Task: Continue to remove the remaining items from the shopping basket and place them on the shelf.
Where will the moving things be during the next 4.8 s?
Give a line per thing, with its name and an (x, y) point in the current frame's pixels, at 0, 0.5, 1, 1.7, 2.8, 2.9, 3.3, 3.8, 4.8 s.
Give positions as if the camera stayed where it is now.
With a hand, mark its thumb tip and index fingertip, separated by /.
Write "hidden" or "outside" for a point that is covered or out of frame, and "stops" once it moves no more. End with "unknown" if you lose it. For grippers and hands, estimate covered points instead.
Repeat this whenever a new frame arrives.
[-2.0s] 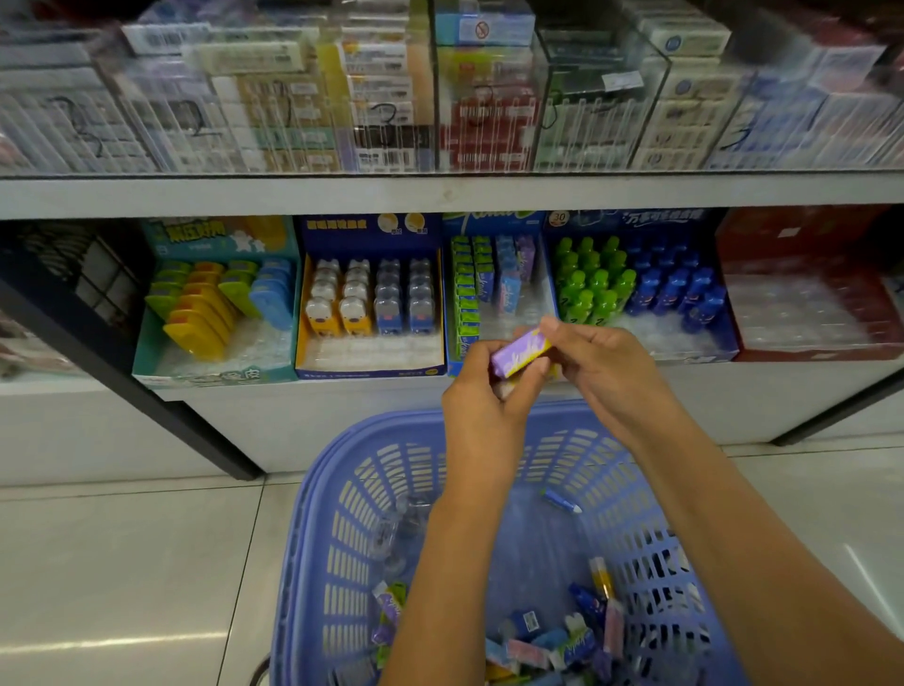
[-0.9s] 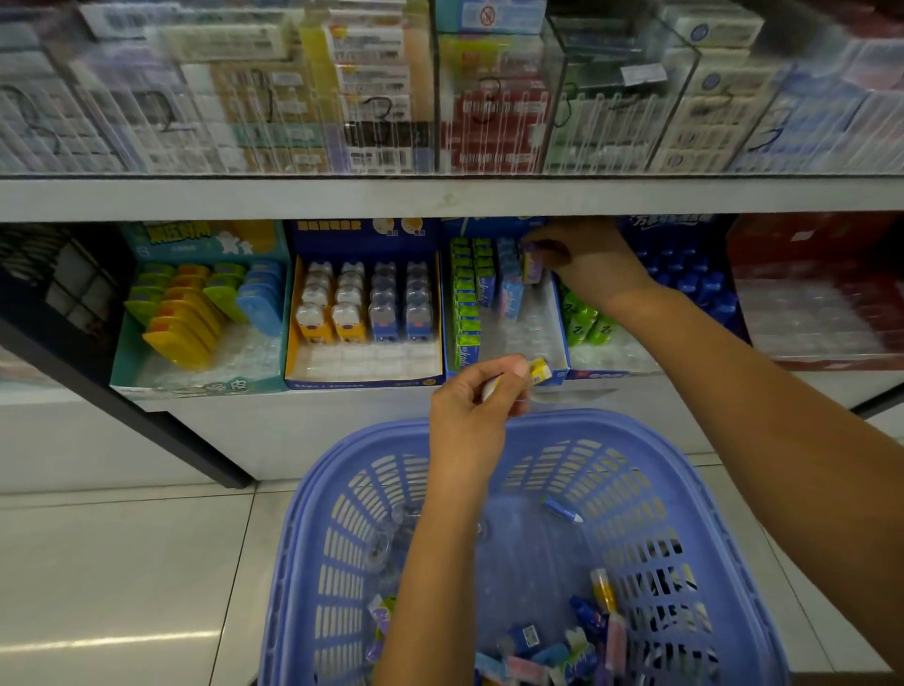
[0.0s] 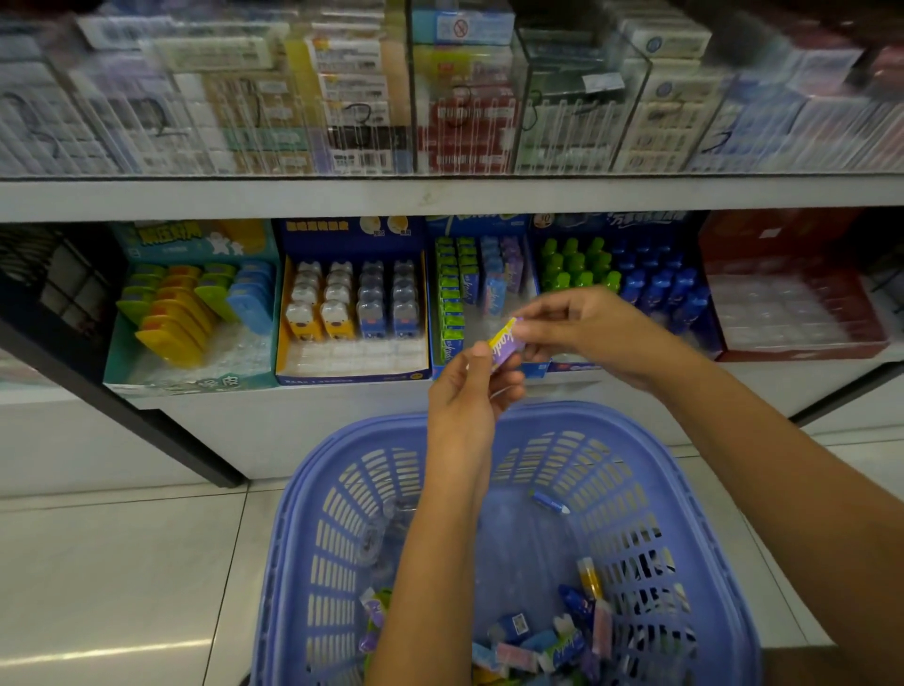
purple and yellow gum-pack eraser: (501, 344) (519, 269) (515, 287) (515, 285) (515, 285) (515, 285) (515, 285) hidden hidden
green and blue gum-pack eraser: (564, 651) (564, 651) (564, 651) (570, 647) (526, 547) (530, 510) (545, 417) (498, 276) (471, 297)
purple and yellow gum-pack eraser: hidden hidden hidden hidden (541, 591) (532, 562) (517, 466) (438, 400) (445, 385)
light blue and pink gum-pack eraser: hidden hidden hidden hidden (481, 537) (482, 511) (497, 451) (433, 395) (433, 390)
left hand: (484, 344)/(512, 347) (543, 386)/(508, 336) (539, 385)/(517, 342) (516, 669)/(515, 638) (504, 527)/(502, 548) (508, 503)/(514, 521) (532, 469)/(542, 466) (450, 393)/(462, 388) (457, 384)/(461, 376)
right hand: (512, 331)/(503, 329) (529, 256)/(534, 247) (522, 266)/(522, 252) (598, 674)/(564, 615) (524, 573)/(567, 569) (519, 537)/(545, 550) (537, 428)/(519, 439) (504, 275)/(495, 261) (476, 288)/(476, 275)

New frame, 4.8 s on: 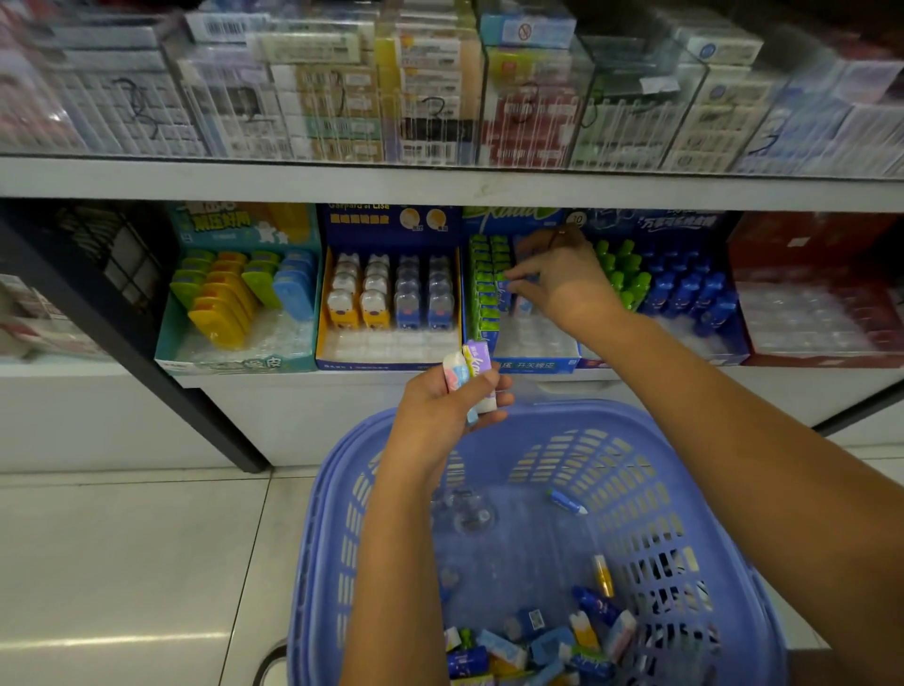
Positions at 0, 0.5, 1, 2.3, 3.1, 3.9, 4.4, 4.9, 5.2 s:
purple and yellow gum-pack eraser: (480, 373) (549, 314) (551, 283) (550, 291) stops
light blue and pink gum-pack eraser: (459, 383) (485, 385) (486, 383) (541, 325) (529, 299) stops
yellow eraser with white cap: (583, 631) (583, 631) (583, 631) (583, 631) (583, 631) hidden hidden (590, 455) (539, 358)
green and blue gum-pack eraser: hidden hidden hidden hidden hidden hidden (561, 563) (555, 449) (451, 370)
light blue and pink gum-pack eraser: hidden hidden hidden hidden hidden hidden (537, 552) (526, 430) (418, 361)
left hand: (494, 372)/(498, 365) (523, 377)/(526, 371) (484, 338)/(520, 371) (513, 336)/(541, 342) (556, 377)/(540, 339) outside/(524, 650) (539, 578)/(536, 584) (555, 427)/(565, 440) (440, 347)/(452, 359)
right hand: (510, 283)/(509, 272) (556, 303)/(560, 288) (560, 269)/(559, 257) (555, 336)/(552, 315) (538, 301)/(536, 282) (596, 677)/(578, 616) (560, 586)/(575, 576) (543, 461)/(564, 454) (532, 353)/(527, 334)

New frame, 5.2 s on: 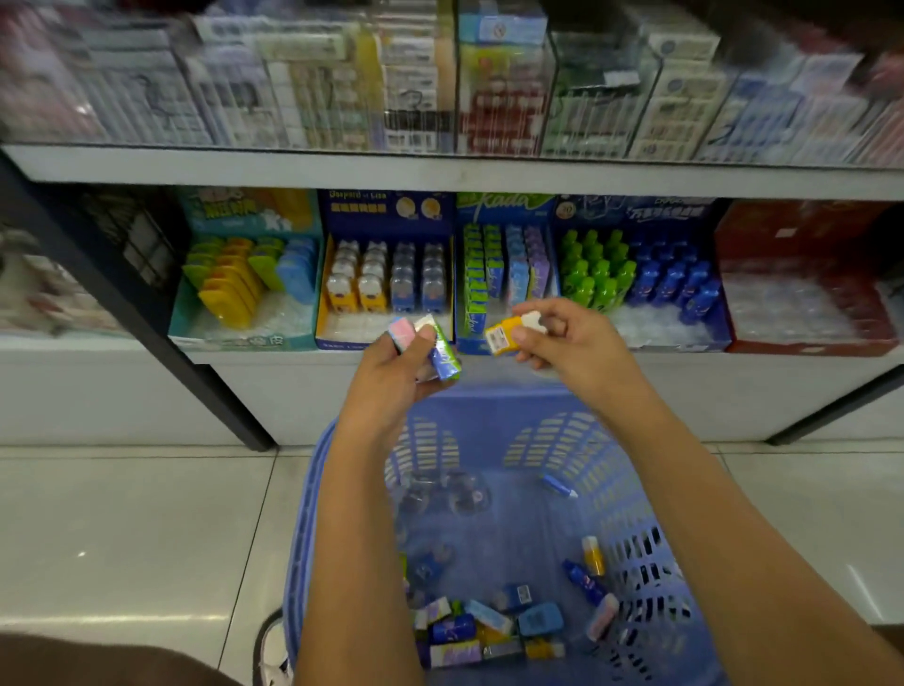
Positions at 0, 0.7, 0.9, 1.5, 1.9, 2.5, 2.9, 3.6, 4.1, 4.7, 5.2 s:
yellow eraser with white cap: (513, 332) (327, 303) (326, 306) (330, 308) (332, 311) (333, 301) (336, 290) (339, 300) stops
green and blue gum-pack eraser: (438, 348) (279, 354) (289, 351) (342, 352) (362, 361) (359, 360) (364, 361) (317, 348) (318, 337) (506, 261) (495, 281)
light blue and pink gum-pack eraser: (407, 339) (241, 358) (251, 356) (309, 346) (335, 344) (333, 338) (334, 345) (279, 343) (280, 338) (427, 328) (447, 335)
left hand: (428, 327)/(439, 338) (262, 345)/(262, 340) (267, 342)/(271, 336) (322, 340)/(323, 334) (339, 342)/(339, 344) (338, 334)/(341, 350) (341, 338)/(347, 343) (297, 337)/(300, 335) (300, 328)/(303, 328) (425, 301)/(451, 300) (435, 307)/(469, 317)
right hand: (514, 333)/(510, 315) (339, 296)/(337, 283) (335, 298)/(332, 284) (333, 307)/(321, 299) (347, 305)/(344, 304) (336, 289)/(325, 298) (335, 295)/(334, 266) (337, 288)/(331, 273) (341, 291)/(328, 263) (523, 253)/(526, 241) (499, 267)/(502, 260)

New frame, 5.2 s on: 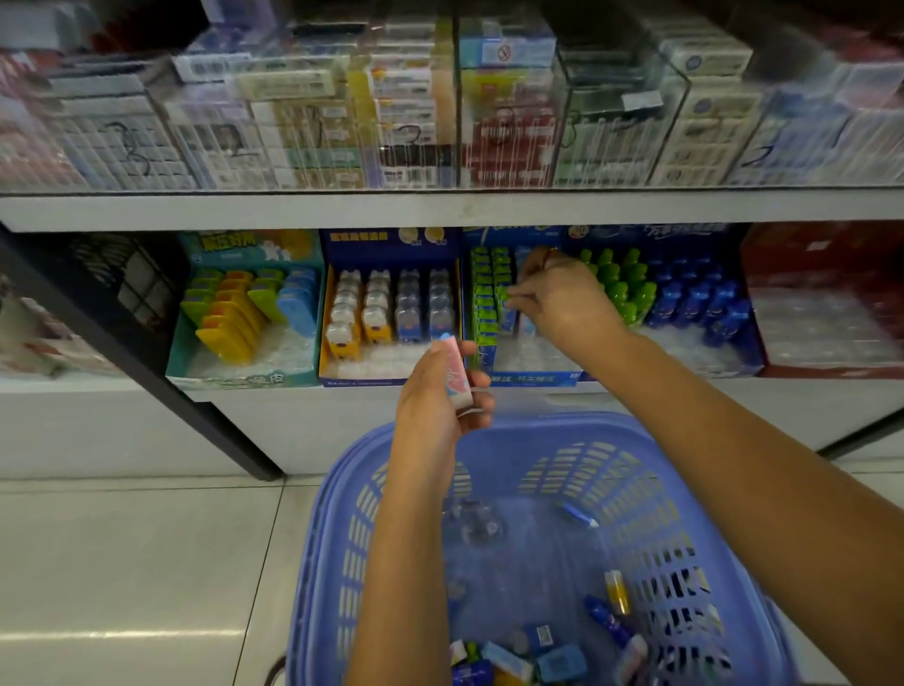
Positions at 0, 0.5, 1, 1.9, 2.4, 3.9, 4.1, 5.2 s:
light blue and pink gum-pack eraser: (455, 372) (500, 347) (534, 314) (533, 324) stops
yellow eraser with white cap: (617, 593) (617, 593) (617, 593) hidden hidden (402, 348) (390, 353) (377, 343)
blue Pepsi bottle eraser: (607, 620) (607, 620) (607, 620) (607, 620) (605, 633) (310, 378) (295, 380) (329, 385)
blue eraser with clear cap and barcode: (533, 638) (533, 638) (533, 638) (533, 638) hidden (283, 390) (268, 394) (304, 397)
left hand: (441, 341)/(479, 352) (498, 343)/(519, 360) (560, 404)/(533, 353) (530, 618)/(521, 598) (534, 642)/(522, 619) (320, 383)/(320, 378) (305, 385)/(305, 382) (337, 389)/(335, 387)
right hand: (510, 293)/(512, 285) (501, 325)/(511, 340) (547, 304)/(546, 293) (594, 602)/(597, 560) (590, 622)/(592, 576) (406, 329)/(389, 323) (374, 348)/(378, 335) (369, 330)/(378, 318)

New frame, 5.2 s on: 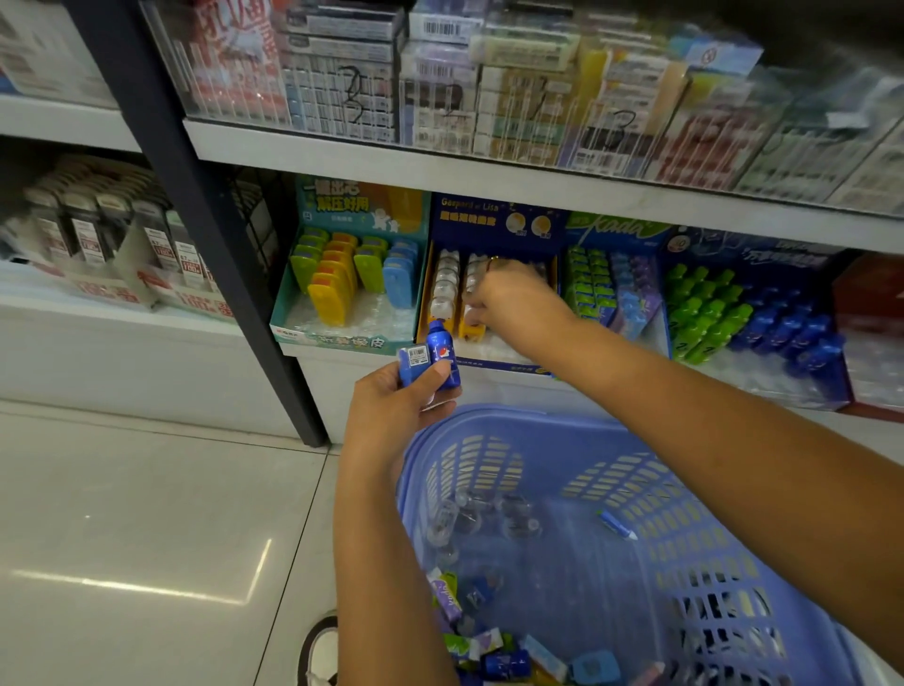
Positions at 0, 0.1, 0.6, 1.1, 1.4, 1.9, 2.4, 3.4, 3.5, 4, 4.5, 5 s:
blue Pepsi bottle eraser: (442, 355) (450, 354) (578, 366) (826, 347) (796, 345) (802, 345) (795, 352) stops
blue eraser with clear cap and barcode: (414, 364) (421, 363) (540, 366) (673, 389) (681, 393) (652, 397) (592, 381) (530, 327) (531, 324) (532, 329) (540, 329) (540, 329)
left hand: (444, 361)/(442, 359) (450, 360)/(449, 356) (563, 376)/(563, 379) (699, 403)/(707, 394) (708, 402)/(720, 391) (648, 364)/(669, 370) (581, 353)/(616, 383) (544, 390)/(521, 344) (545, 390)/(521, 343) (541, 392)/(521, 343) (533, 422)/(538, 410) (518, 676)/(503, 641)
right hand: (471, 310)/(474, 300) (480, 301)/(478, 302) (583, 357)/(580, 341) (821, 341)/(828, 324) (798, 348)/(799, 330) (776, 358)/(779, 316) (619, 391)/(598, 364) (523, 321)/(519, 306) (527, 316)/(523, 302) (532, 321)/(531, 307) (559, 385)/(558, 361) (553, 666)/(563, 626)

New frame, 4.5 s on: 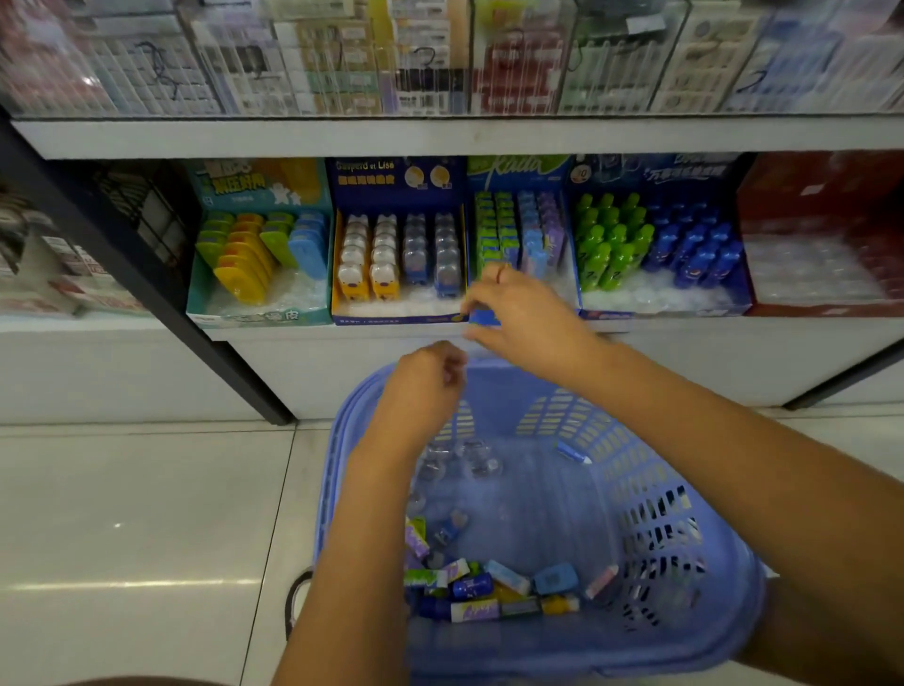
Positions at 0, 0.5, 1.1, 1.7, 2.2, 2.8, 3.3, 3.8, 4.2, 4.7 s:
light blue and pink gum-pack eraser: (507, 577) (507, 577) (509, 529) (510, 481) (495, 389) (501, 325) (573, 285) (545, 259) (536, 275) (535, 276)
flat light blue rounded eraser case: (555, 579) (555, 579) (506, 569) (525, 524) (498, 443) (513, 386) (494, 343) (487, 339) (485, 341) (498, 340)
purple and yellow gum-pack eraser: hidden hidden hidden (455, 546) (466, 490) (483, 401) (468, 368) (463, 366) (464, 367) (473, 365)
blue Pepsi bottle eraser: (472, 587) hidden hidden (442, 548) (485, 452) (462, 404) (448, 375) (442, 370) (443, 371) (453, 370)
left hand: (454, 369)/(460, 357) (480, 596)/(469, 570) (461, 566)/(456, 548) (454, 530)/(449, 528) (494, 413)/(507, 423) (502, 381)/(502, 372) (479, 341)/(481, 338) (468, 336)/(472, 339) (467, 338)/(475, 339) (479, 338)/(485, 339)
right hand: (466, 329)/(465, 308) (514, 584)/(528, 550) (521, 567)/(511, 553) (509, 498)/(506, 501) (491, 411)/(483, 416) (504, 350)/(498, 341) (573, 289)/(553, 291) (549, 253)/(551, 236) (544, 277)/(541, 260) (559, 281)/(541, 251)

